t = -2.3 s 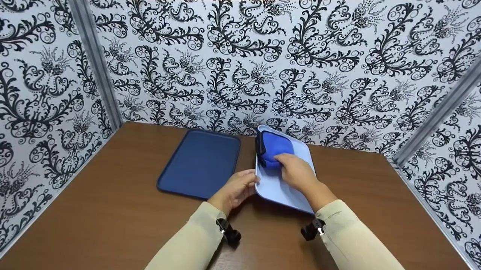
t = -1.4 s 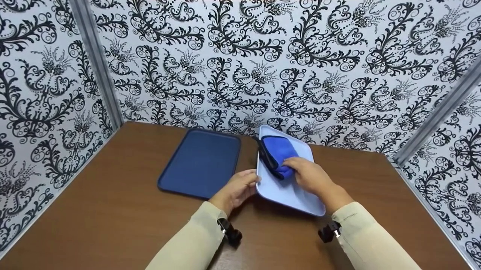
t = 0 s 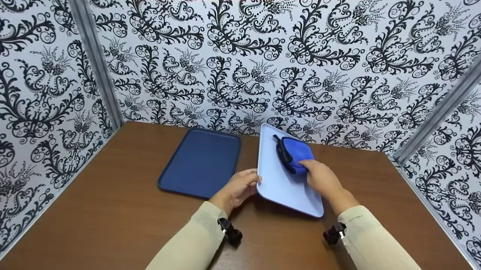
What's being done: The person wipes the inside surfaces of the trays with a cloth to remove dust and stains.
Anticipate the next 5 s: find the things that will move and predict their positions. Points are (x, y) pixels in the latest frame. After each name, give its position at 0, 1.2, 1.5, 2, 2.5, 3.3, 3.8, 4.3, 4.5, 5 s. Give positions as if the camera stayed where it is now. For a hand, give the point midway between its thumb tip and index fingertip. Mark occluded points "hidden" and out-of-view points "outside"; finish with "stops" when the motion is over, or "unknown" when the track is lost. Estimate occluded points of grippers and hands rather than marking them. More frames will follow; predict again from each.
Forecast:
light blue tray: (287, 170) (287, 169) (287, 169) (287, 170) (287, 168) (286, 166) (283, 165) stops
blue cloth with black trim: (295, 154) (280, 153) (278, 153) (277, 158) (286, 160) (292, 159) (283, 159) (275, 163) (276, 164) (289, 162)
right hand: (305, 168) (287, 167) (285, 168) (287, 175) (297, 176) (297, 176) (288, 177) (287, 179) (291, 179) (301, 177)

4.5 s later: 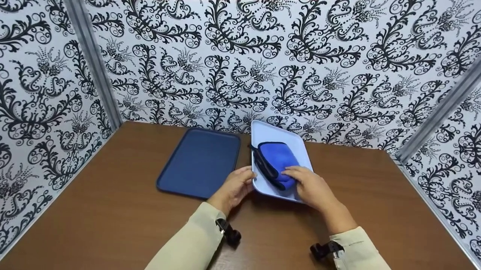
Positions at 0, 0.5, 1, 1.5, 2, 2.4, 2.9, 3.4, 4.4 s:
blue cloth with black trim: (276, 164) (289, 161) (290, 162) (286, 163) (278, 170) (282, 172) (291, 171) (293, 173) (317, 178)
right hand: (291, 178) (301, 176) (299, 178) (293, 179) (290, 185) (299, 185) (306, 184) (307, 186) (337, 168)

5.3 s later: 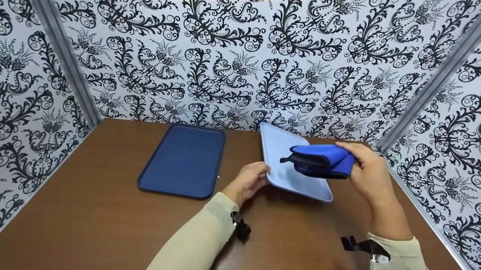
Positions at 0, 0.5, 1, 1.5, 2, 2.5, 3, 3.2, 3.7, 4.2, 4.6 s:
blue cloth with black trim: (322, 160) (318, 162) (315, 163) (311, 165) (310, 166) (307, 167) (306, 168) (306, 168) stops
left hand: (272, 171) (276, 173) (268, 182) (266, 186) (264, 180) (241, 154) (199, 141) (184, 139) (167, 146) (151, 157) (149, 163)
right hand: (341, 153) (340, 154) (336, 154) (332, 156) (330, 157) (327, 158) (326, 158) (324, 158) (321, 160) stops

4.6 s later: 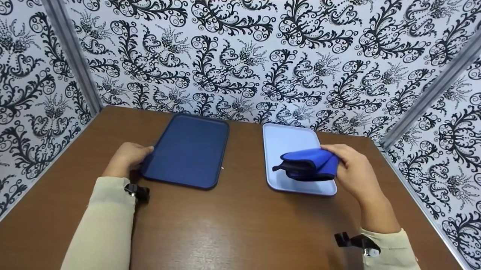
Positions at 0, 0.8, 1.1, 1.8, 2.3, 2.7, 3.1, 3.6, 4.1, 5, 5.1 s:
dark blue tray: (187, 150) (187, 150) (190, 150) (203, 145) (217, 143) (236, 144) (245, 145) (249, 143) stops
blue cloth with black trim: (309, 164) (308, 165) (308, 165) (308, 164) (308, 164) (308, 163) (300, 155) (268, 143) (261, 153) (245, 153) (242, 152)
left hand: (153, 152) (153, 157) (158, 159) (174, 153) (189, 152) (205, 153) (214, 154) (222, 156) stops
right hand: (326, 154) (326, 155) (325, 154) (326, 154) (326, 154) (327, 153) (320, 143) (288, 136) (272, 162) (248, 165) (245, 164)

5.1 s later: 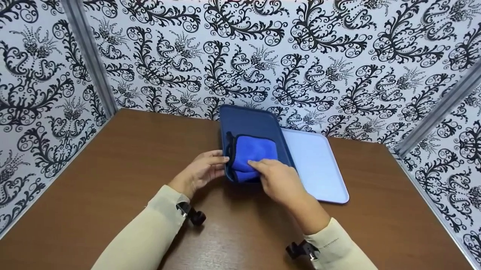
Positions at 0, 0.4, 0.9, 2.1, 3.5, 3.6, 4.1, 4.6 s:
blue cloth with black trim: (252, 157) (251, 157) (250, 160) (268, 153) (261, 153) (258, 154) (251, 157) (252, 157)
right hand: (255, 169) (247, 174) (258, 176) (279, 167) (263, 170) (261, 171) (257, 174) (264, 175)

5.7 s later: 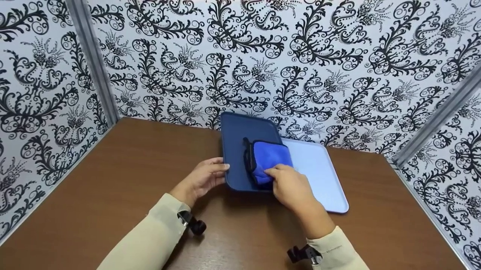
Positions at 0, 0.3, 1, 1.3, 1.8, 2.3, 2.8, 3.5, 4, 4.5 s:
blue cloth with black trim: (269, 160) (266, 158) (256, 154) (252, 153) (249, 153) (252, 150) (263, 145) (266, 143) (261, 142) (252, 140)
right hand: (272, 176) (266, 174) (253, 170) (250, 169) (248, 168) (259, 165) (267, 161) (266, 157) (256, 155) (249, 154)

